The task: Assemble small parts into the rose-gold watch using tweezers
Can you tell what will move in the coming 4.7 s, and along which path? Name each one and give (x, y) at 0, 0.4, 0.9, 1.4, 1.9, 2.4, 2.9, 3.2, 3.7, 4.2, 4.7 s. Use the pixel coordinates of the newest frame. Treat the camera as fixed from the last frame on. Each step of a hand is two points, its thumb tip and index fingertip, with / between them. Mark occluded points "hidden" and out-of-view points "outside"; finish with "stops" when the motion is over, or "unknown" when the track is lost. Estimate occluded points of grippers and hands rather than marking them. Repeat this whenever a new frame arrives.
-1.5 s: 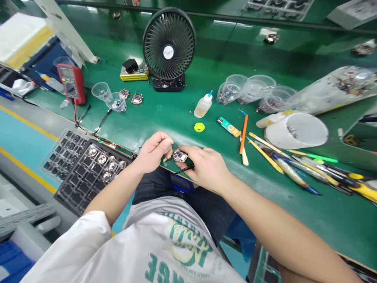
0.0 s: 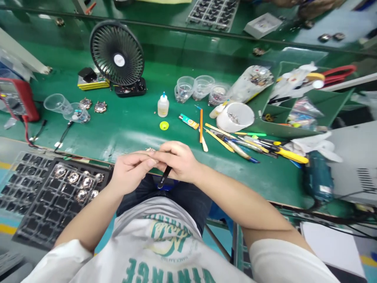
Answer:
rose-gold watch case: (151, 150) (150, 153) (150, 157) (150, 157) (149, 155) (150, 158) (147, 159) stops
black tweezers: (164, 176) (171, 181) (297, 38) (217, 132) (179, 148) (181, 144) (173, 145) (168, 144) (171, 145) stops
small glue bottle with blue nozzle: (163, 105) (163, 105) (163, 105) (163, 105) (163, 105) (163, 105) (163, 105) (163, 105) (161, 105) (177, 165) (167, 170)
left hand: (155, 159)/(156, 165) (159, 162)/(162, 164) (132, 145)/(131, 141) (146, 164)/(144, 141) (149, 165)/(148, 136) (149, 164)/(150, 141) (154, 167)/(151, 150) (153, 168)/(148, 151) (152, 168)/(149, 154) stops
right hand: (153, 166)/(147, 154) (156, 164)/(153, 158) (264, 46)/(273, 52) (206, 113)/(190, 118) (164, 147)/(168, 153) (165, 144)/(167, 147) (164, 147)/(169, 143) (167, 145)/(172, 141) (152, 109)/(163, 104) (169, 173)/(179, 159) (161, 177)/(169, 164)

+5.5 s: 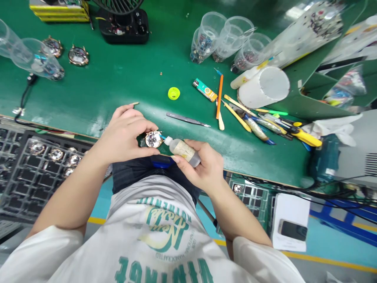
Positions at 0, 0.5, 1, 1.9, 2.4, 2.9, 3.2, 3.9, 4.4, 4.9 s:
black tweezers: (188, 119) (188, 119) (188, 119) (195, 149) (178, 155) (177, 153) (176, 156) (182, 149) stops
small glue bottle with blue nozzle: (183, 151) (195, 150) (179, 59) stops
right hand: (173, 158)/(181, 142) (190, 156)/(194, 137) (172, 68)/(178, 51) (175, 144)/(177, 138) (163, 147)/(161, 145) (163, 147)/(159, 144) (163, 149)/(155, 146) (164, 143)/(164, 142) stops

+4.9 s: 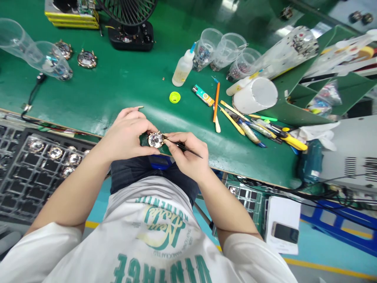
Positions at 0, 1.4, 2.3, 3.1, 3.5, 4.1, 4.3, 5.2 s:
black tweezers: (183, 147) (185, 152) (183, 151) (184, 143) (183, 152) (186, 144) (186, 145) (182, 165)
right hand: (166, 143)/(166, 142) (166, 148)/(167, 146) (165, 147)/(167, 147) (166, 141)/(165, 141) (168, 147)/(165, 148) (169, 140)/(169, 142) (169, 141)/(169, 142) (168, 153)/(163, 153)

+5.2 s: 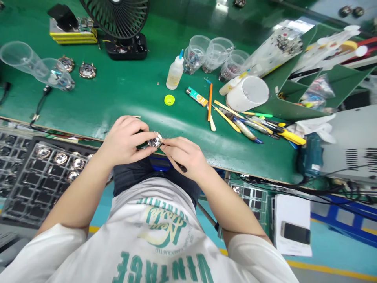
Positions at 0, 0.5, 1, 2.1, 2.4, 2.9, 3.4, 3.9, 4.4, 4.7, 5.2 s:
black tweezers: (178, 163) (191, 150) (189, 149) (168, 157) (167, 156) (164, 158) (164, 159) (165, 161) (165, 161) (164, 158) (164, 153)
left hand: (153, 145)/(156, 136) (154, 149)/(158, 132) (155, 155)/(161, 121) (157, 147)/(152, 134) stops
right hand: (165, 152)/(159, 152) (176, 146)/(177, 145) (173, 146)/(175, 145) (155, 152)/(152, 155) (154, 152)/(150, 154) (153, 151)/(148, 153) (152, 153)/(149, 155) (153, 153)/(149, 156) (153, 153)/(149, 156) (153, 153)/(150, 156) (150, 149)/(150, 150)

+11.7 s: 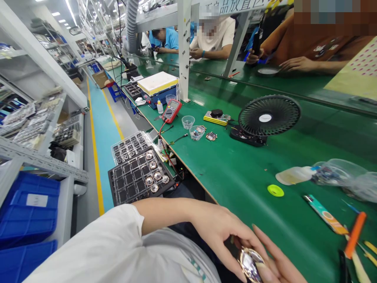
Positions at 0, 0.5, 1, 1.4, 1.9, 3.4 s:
rose-gold watch case: (252, 265) (253, 241) (259, 250) (260, 253) (261, 252) (256, 251)
left hand: outside/(268, 279) (249, 248)/(260, 236) (252, 261)/(268, 239) (252, 260)/(276, 252) (249, 259)/(282, 251) (239, 255)/(274, 245)

